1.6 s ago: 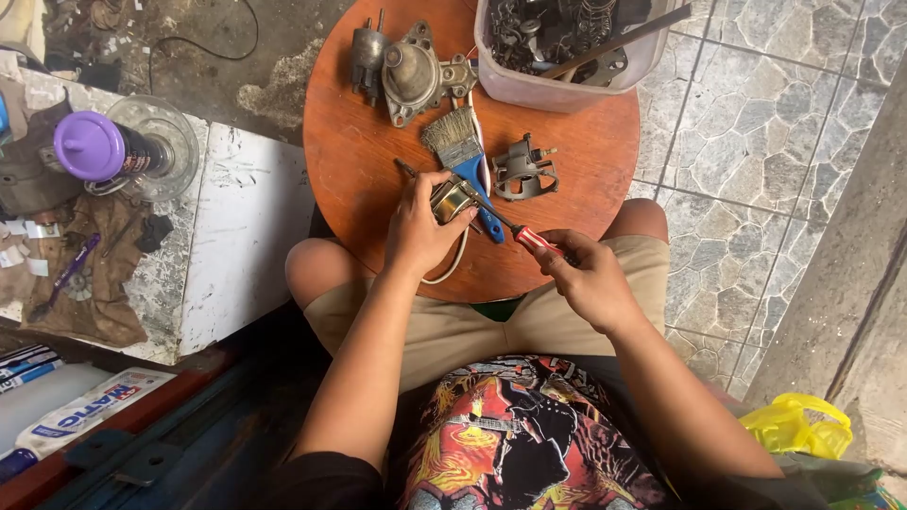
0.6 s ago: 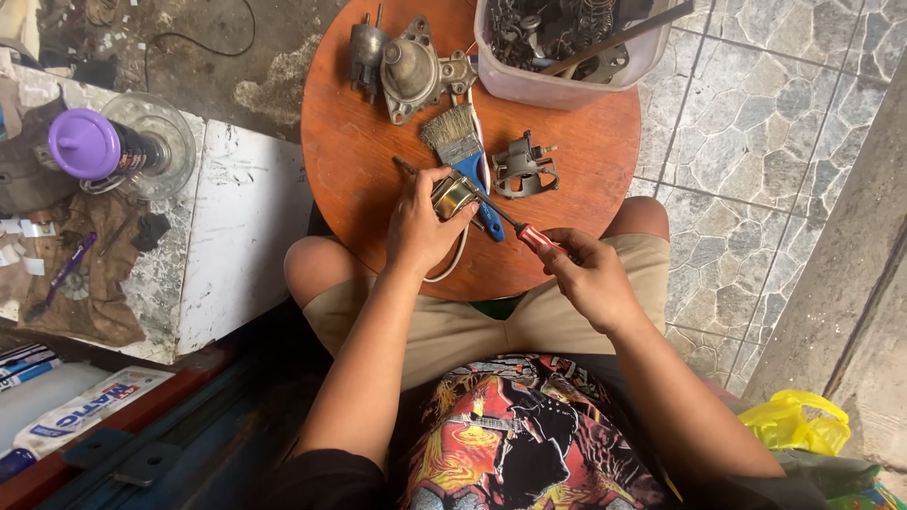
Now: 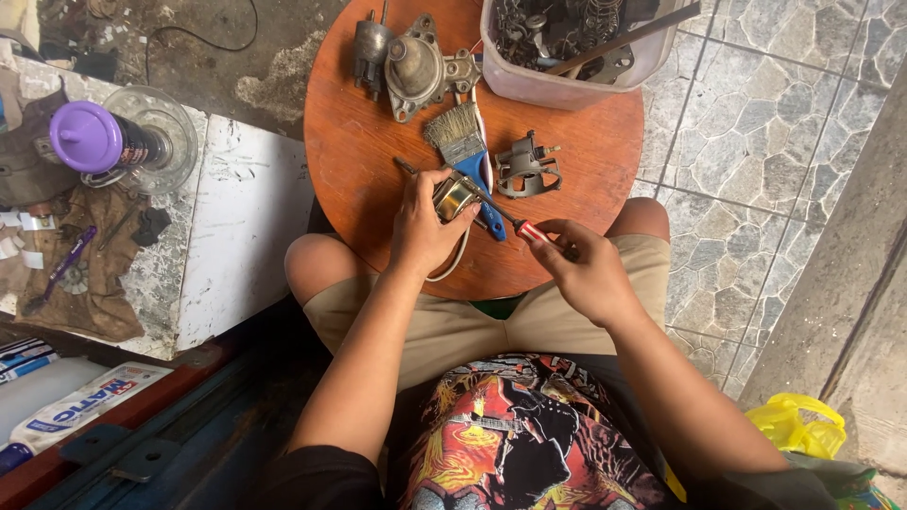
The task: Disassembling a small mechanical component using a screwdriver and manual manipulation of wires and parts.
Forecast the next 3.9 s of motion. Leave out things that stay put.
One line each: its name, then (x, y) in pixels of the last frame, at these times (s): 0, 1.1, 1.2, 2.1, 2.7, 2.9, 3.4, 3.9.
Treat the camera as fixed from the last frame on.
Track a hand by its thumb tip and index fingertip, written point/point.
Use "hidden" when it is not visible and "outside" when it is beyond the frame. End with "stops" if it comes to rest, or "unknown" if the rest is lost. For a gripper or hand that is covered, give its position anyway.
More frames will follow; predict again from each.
left hand: (476, 209)/(448, 175) (470, 216)/(436, 186) (470, 216)/(438, 185) (479, 221)/(444, 194) (446, 204)/(444, 177) (431, 186)/(442, 174) (434, 190)/(442, 182) (443, 188)/(451, 182)
right hand: (537, 242)/(538, 231) (545, 254)/(535, 222) (529, 243)/(525, 216) (559, 235)/(549, 244) (535, 234)/(539, 224) (530, 233)/(530, 215) (542, 235)/(544, 221) (565, 212)/(557, 232)

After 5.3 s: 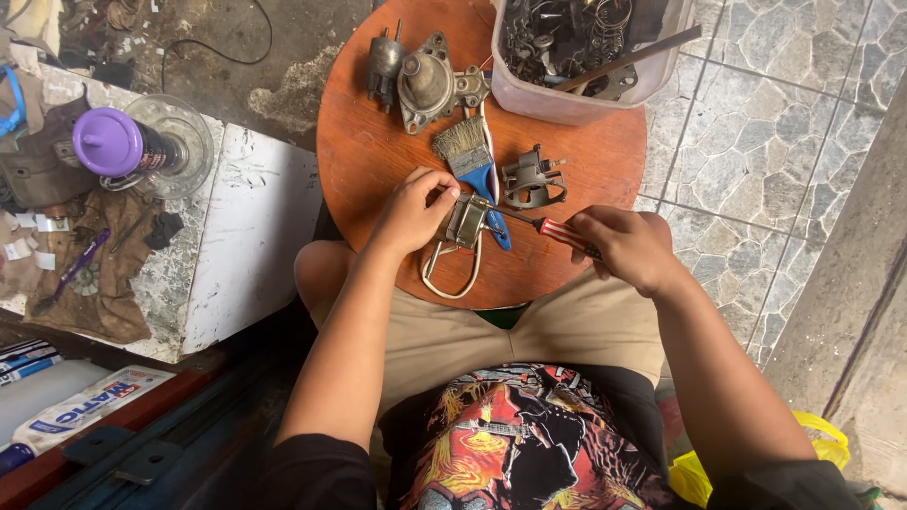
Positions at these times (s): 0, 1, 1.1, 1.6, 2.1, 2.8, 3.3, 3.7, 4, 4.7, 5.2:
right hand: (576, 221)/(571, 235) (563, 241)/(572, 227) (573, 224)/(563, 241) (572, 234)/(563, 221) (558, 260)/(563, 230) (559, 252)/(563, 225) (567, 225)/(563, 228) (558, 235)/(551, 235) (558, 245)/(556, 224) (569, 248)/(571, 229) (564, 251)/(573, 238)

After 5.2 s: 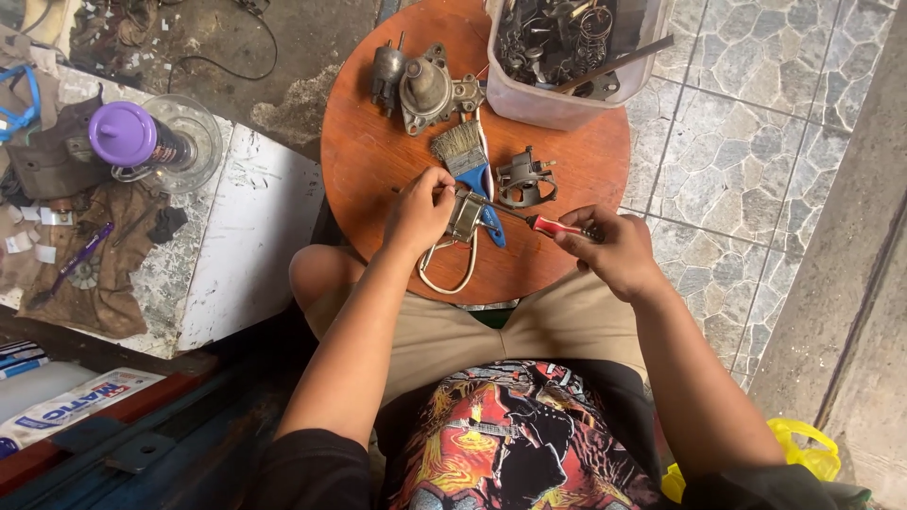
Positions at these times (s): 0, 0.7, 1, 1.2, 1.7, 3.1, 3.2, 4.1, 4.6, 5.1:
red-handled screwdriver: (536, 222) (535, 218) (534, 219) (533, 225) (535, 221) (535, 223) (534, 227) (554, 204) (477, 175) (470, 173)
left hand: (452, 191)/(451, 187) (454, 185)/(453, 181) (452, 187)/(453, 183) (456, 182)/(451, 180) (453, 180)/(452, 179) (457, 179)/(454, 176) (456, 176)/(452, 175) (443, 184)/(446, 168) (447, 191)/(451, 187) (443, 191)/(440, 182)
right hand: (556, 238)/(564, 227) (550, 243)/(551, 221) (557, 231)/(552, 216) (546, 228)/(548, 222) (567, 222)/(553, 221) (553, 241)/(552, 220) (557, 226)/(546, 229) (571, 230)/(561, 210) (475, 201)/(488, 193) (488, 203)/(486, 187)

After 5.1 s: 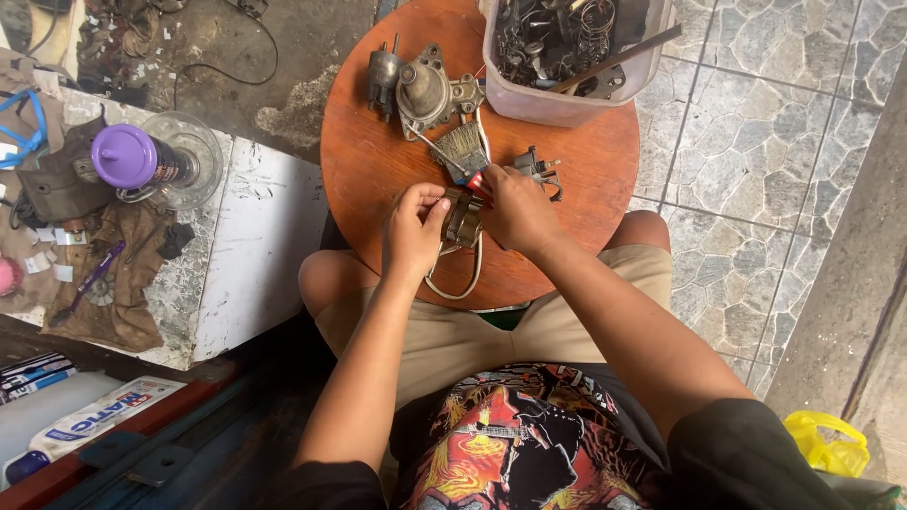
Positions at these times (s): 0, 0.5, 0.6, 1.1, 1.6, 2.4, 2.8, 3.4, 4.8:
red-handled screwdriver: (472, 180) (603, 220) (599, 230) (599, 250) (588, 254) (592, 245) (590, 243) (584, 240) (562, 240)
long thin metal bolt: hidden (534, 261) (532, 264) (528, 276) (523, 278) (522, 269) (520, 267) stops
tiny metal nut: hidden (498, 257) (500, 261) (509, 274) (511, 277) (513, 268) stops
left hand: (444, 201)/(440, 192) (501, 266)/(497, 249) (508, 272)/(503, 253) (508, 281)/(505, 265) (510, 286)/(507, 269) (513, 267)/(498, 243) (501, 262)/(488, 241) (506, 269)/(506, 252) (506, 269)/(511, 258)
right hand: (491, 210)/(489, 194) (548, 263)/(563, 244) (543, 270)/(559, 252) (540, 281)/(559, 273) (532, 279)/(556, 271) (534, 269)/(558, 265) (533, 266)/(557, 265) (525, 267)/(546, 254) (522, 260)/(534, 247)

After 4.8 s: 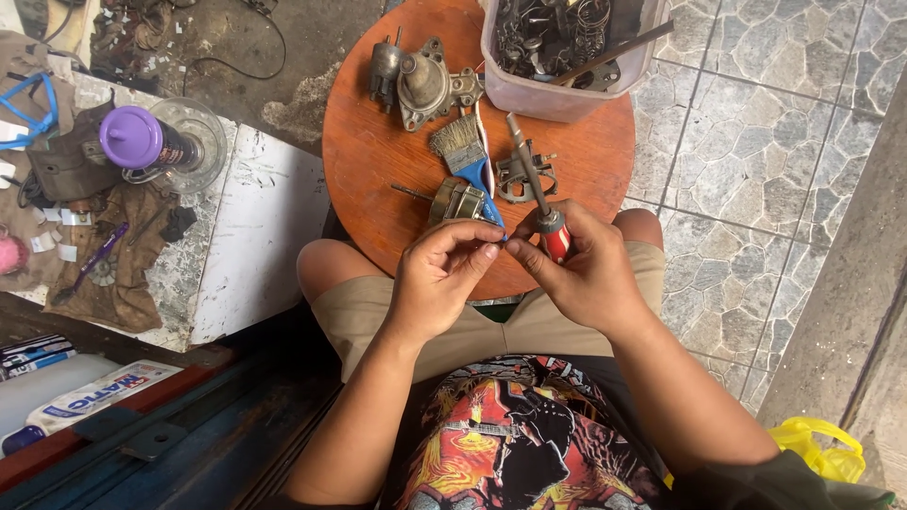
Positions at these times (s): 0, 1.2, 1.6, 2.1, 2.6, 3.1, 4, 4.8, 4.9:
red-handled screwdriver: (548, 218) (549, 222) (546, 222) (568, 213) (578, 215) (534, 229) (524, 222) (506, 212) (511, 208)
small brass electric motor with shaft and white cord: (458, 204) (458, 204) (458, 204) (458, 204) (458, 204) (457, 206) (445, 227) (464, 228) (469, 227)
long thin metal bolt: (503, 241) (508, 242) (508, 244) (398, 160) (422, 169) hidden hidden hidden hidden
left hand: (494, 247)/(499, 236) (496, 249)/(501, 238) (501, 252)/(504, 237) (398, 165)/(398, 155) (415, 166)/(413, 153) (485, 239)/(427, 191) (427, 244)/(450, 210) (476, 261)/(439, 215) (469, 260)/(447, 213)
right hand: (509, 238)/(521, 225) (513, 241)/(524, 221) (519, 243)/(525, 231) (537, 230)/(542, 220) (552, 237)/(563, 229) (536, 257)/(541, 231) (520, 250)/(525, 225) (483, 230)/(484, 213) (484, 241)/(489, 210)

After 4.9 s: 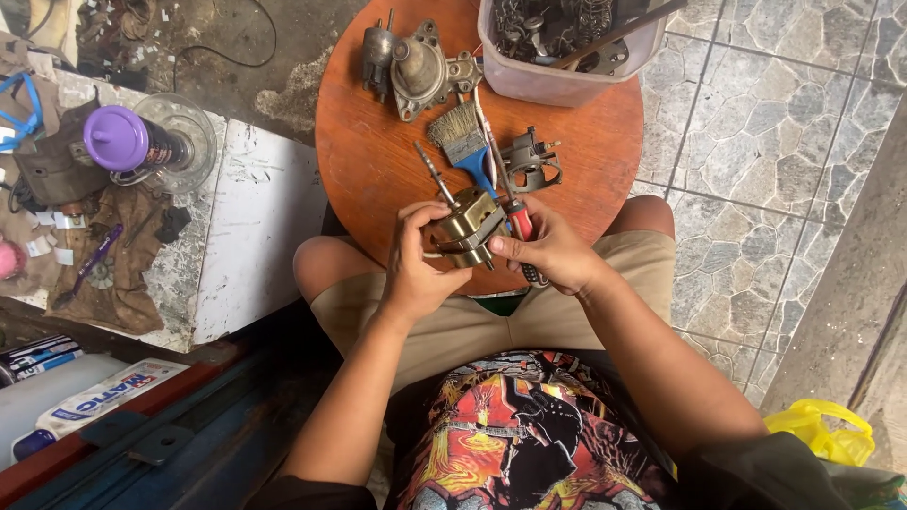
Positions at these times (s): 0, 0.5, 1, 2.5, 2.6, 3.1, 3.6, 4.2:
red-handled screwdriver: (513, 204) (529, 202) (520, 202) (492, 198) (492, 200) (533, 207) stops
small brass electric motor with shaft and white cord: (469, 227) (470, 221) (446, 214) (457, 198) (455, 198) (455, 198) (453, 198) (460, 197)
left hand: (470, 260)/(445, 212) (478, 247)/(442, 209) (463, 254)/(431, 192) (462, 202)/(432, 191) (459, 203)/(418, 186) (470, 202)/(447, 181) (461, 203)/(447, 181) (474, 216)/(444, 175)
right hand: (485, 240)/(490, 205) (485, 251)/(503, 207) (483, 250)/(496, 196) (477, 220)/(484, 202) (479, 221)/(486, 201) (544, 228)/(542, 208) stops

